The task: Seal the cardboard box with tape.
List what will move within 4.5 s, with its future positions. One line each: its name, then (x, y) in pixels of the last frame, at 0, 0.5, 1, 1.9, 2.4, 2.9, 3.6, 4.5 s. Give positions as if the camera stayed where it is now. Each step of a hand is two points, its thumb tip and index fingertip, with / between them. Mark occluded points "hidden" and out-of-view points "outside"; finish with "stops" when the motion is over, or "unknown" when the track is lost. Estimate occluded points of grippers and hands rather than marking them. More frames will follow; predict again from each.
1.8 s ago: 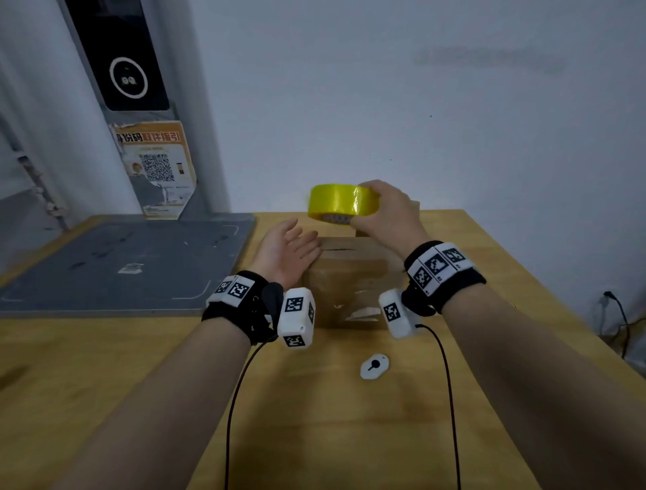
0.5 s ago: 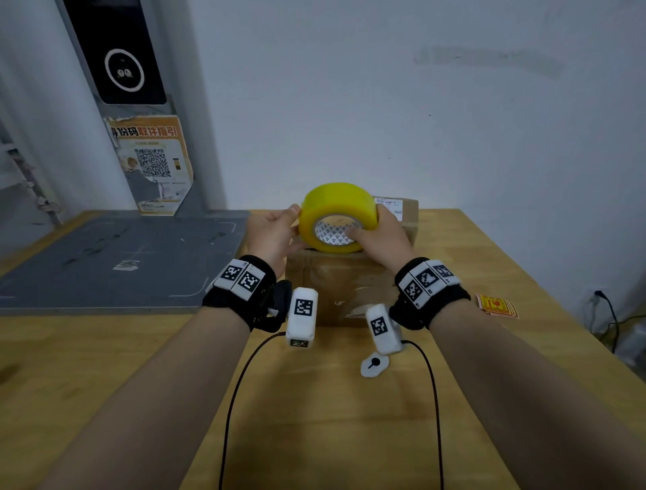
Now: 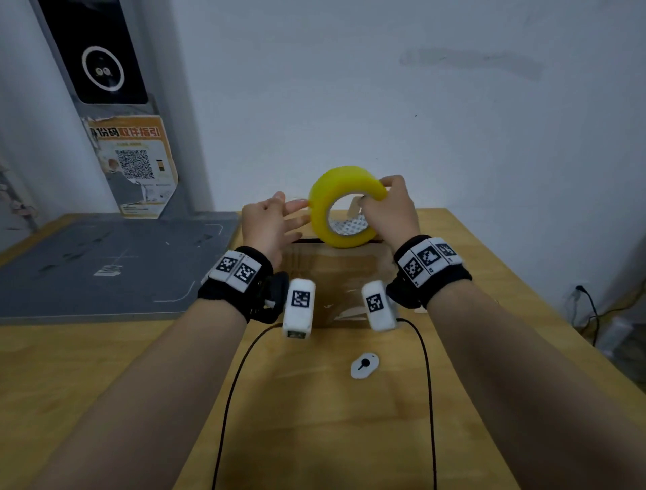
yellow tape roll: (347, 207) (349, 220) (341, 222) (350, 223) (348, 225) (345, 225) (333, 228) (361, 215)
left hand: (280, 195)/(288, 199) (297, 208)/(294, 213) (281, 194)/(267, 191) (308, 215)/(317, 222) (304, 235)/(303, 241) (308, 209)/(289, 217) (325, 202)/(299, 205) (273, 211)/(271, 211)
right hand: (363, 196)/(374, 187) (360, 220)/(367, 223) (360, 218)/(366, 208) (363, 222)/(371, 209) (362, 224)/(367, 214) (363, 221)/(368, 210) (353, 225)/(361, 210) (361, 200)/(376, 178)

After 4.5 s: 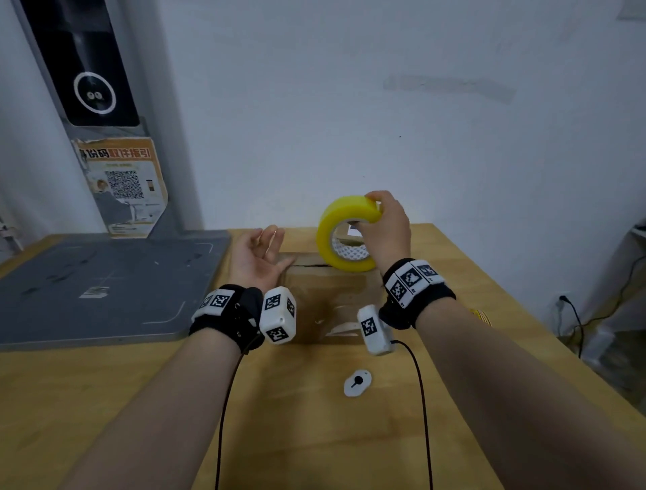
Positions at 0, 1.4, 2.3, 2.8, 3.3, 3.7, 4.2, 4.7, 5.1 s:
yellow tape roll: (350, 233) (353, 236) (354, 237) (355, 238) (290, 242) (261, 236) (262, 244) (288, 285) (290, 307)
long cardboard box: (331, 298) (331, 298) (331, 298) (331, 298) (279, 302) (263, 301) (267, 297) (260, 295) (259, 295)
left hand: (264, 230)/(263, 230) (245, 273)/(239, 276) (269, 282)/(255, 319) (267, 257)/(285, 280) (236, 258)/(229, 274) (278, 297)/(258, 266) (273, 295)/(248, 258) (274, 295)/(250, 260) (268, 294)/(248, 258)
right hand: (350, 218)/(364, 197) (373, 242)/(373, 230) (373, 242)/(374, 229) (371, 243)/(373, 232) (294, 265)/(310, 252) (245, 269)/(262, 252) (247, 240)/(258, 251) (264, 247)/(279, 267) (262, 272)/(277, 286)

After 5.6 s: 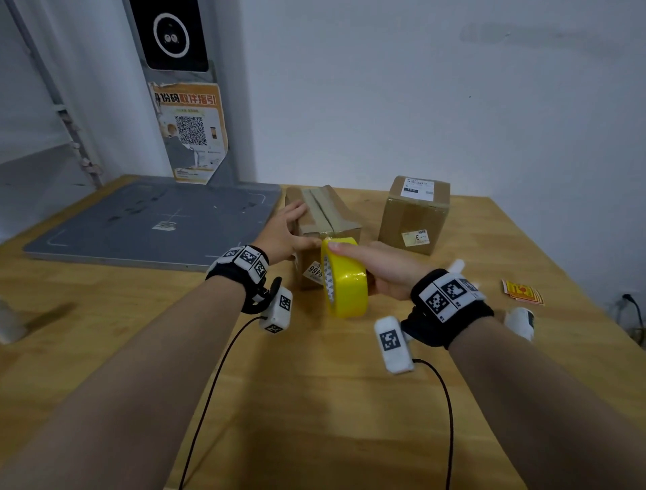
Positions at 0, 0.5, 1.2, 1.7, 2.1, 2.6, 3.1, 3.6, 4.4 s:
yellow tape roll: (344, 277) (333, 264) (328, 260) (330, 261) (323, 267) (321, 267) (320, 270) (322, 274) (321, 277)
long cardboard box: (321, 232) (330, 218) (336, 216) stops
small white oval cutter: (398, 332) (398, 332) (398, 332) (398, 332) (390, 331) (364, 211) (331, 200) (334, 197) (335, 220)
left hand: (321, 242)/(305, 204) (322, 228)/(314, 195) (337, 230)/(334, 243) (340, 228)/(331, 240) (334, 233)/(324, 246) (335, 231)/(324, 246) (336, 238)/(329, 247) (337, 242)/(328, 251) (333, 242)/(326, 254)
right hand: (326, 247)/(327, 260) (313, 243)/(318, 253) (315, 247)/(318, 255) (393, 326)/(410, 321) (387, 320)/(401, 329) (369, 212)/(356, 213) (334, 200)/(328, 205) (334, 196)/(331, 204) (326, 222)/(334, 223)

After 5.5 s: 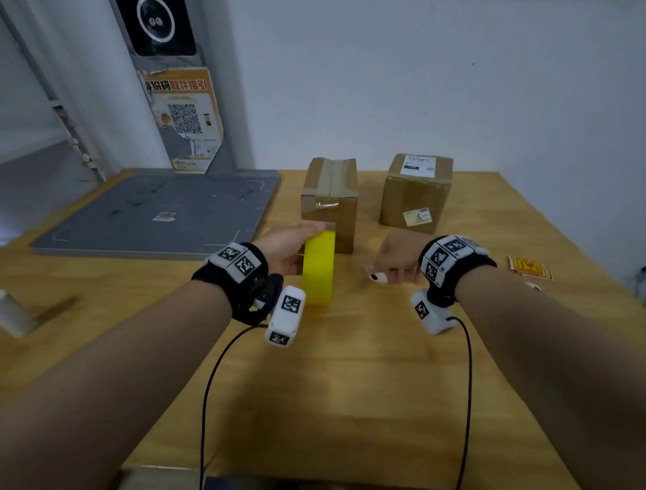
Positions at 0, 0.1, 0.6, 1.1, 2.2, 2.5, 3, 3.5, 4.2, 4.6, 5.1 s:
yellow tape roll: (319, 268) (323, 270) (332, 277) (327, 283) (238, 224) (228, 230) stops
long cardboard box: (330, 203) (330, 203) (330, 203) (330, 203) (330, 203) (330, 203) (328, 195) (327, 196) (327, 196) (316, 216) (332, 224)
small white oval cutter: (378, 276) (367, 285) stops
left hand: (323, 225)/(329, 230) (321, 221)/(329, 231) (328, 236)/(337, 232) (325, 230)/(329, 239) (253, 219)/(235, 206) (268, 197)/(267, 188) (311, 186)/(322, 188) (318, 220)/(321, 190) (322, 209)/(318, 186) (317, 207)/(321, 209) (304, 214)/(308, 203)
right hand: (367, 266)/(387, 277) (358, 240)/(377, 256) (336, 231)/(336, 237) (320, 236)/(328, 243) (338, 185)/(332, 184) (327, 191)/(330, 196) (320, 207)/(334, 197) (327, 201)/(333, 196) (338, 218)/(332, 197) (351, 204)/(337, 205) (341, 210)/(345, 212)

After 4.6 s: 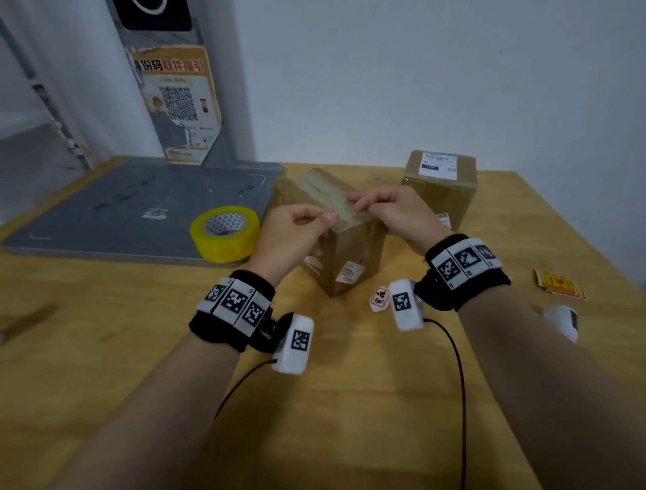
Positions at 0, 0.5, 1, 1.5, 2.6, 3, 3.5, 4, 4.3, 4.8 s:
yellow tape roll: (225, 233) (225, 233) (229, 240) (281, 198) (361, 216) (348, 223) (356, 246) (405, 215) (402, 220) (393, 226)
long cardboard box: (330, 228) (348, 238) (323, 220) (322, 228) stops
left hand: (329, 214)/(333, 216) (313, 221)/(317, 208) (245, 258)/(232, 237) (271, 183)/(279, 192) (332, 150)/(335, 155) (306, 137)/(309, 151) (252, 139)/(258, 148) (255, 187)/(261, 192) (260, 195)/(266, 200) (276, 204)/(285, 209)
right hand: (367, 211)/(351, 212) (357, 220)/(361, 222) (322, 221)/(330, 206) (266, 209)/(270, 209) (346, 179)/(349, 209) (355, 197)/(341, 207) (355, 213)/(359, 239) (364, 207)/(407, 199) (362, 210)/(404, 202) (356, 205)/(394, 204)

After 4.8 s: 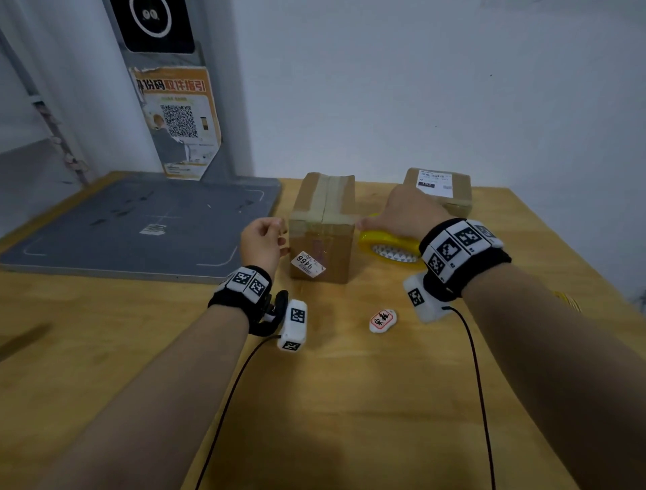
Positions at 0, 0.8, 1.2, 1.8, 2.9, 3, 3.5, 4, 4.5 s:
yellow tape roll: (392, 243) (342, 245) (328, 247) (333, 257) (340, 260) (340, 266) (319, 271) (315, 261) (315, 263)
long cardboard box: (323, 227) (307, 207) (307, 206) (316, 207) (320, 210) stops
small white oval cutter: (383, 321) (383, 321) (383, 321) (383, 321) (398, 281) (397, 254) (354, 201) (307, 197) (304, 210)
left hand: (276, 221)/(285, 226) (280, 195)/(254, 197) (295, 213)/(289, 199) (297, 211)/(282, 192) (324, 226)/(322, 230) (327, 229)/(327, 236) (311, 231)/(310, 240) (303, 219)/(302, 225) (306, 223)/(304, 227)
right hand: (355, 223)/(392, 222) (309, 211)/(340, 230) (306, 217)/(325, 230) (300, 220)/(331, 229) (389, 284)/(397, 287) (391, 252)/(398, 253) (361, 196)/(346, 199) (301, 199)/(303, 200) (297, 217)/(301, 214)

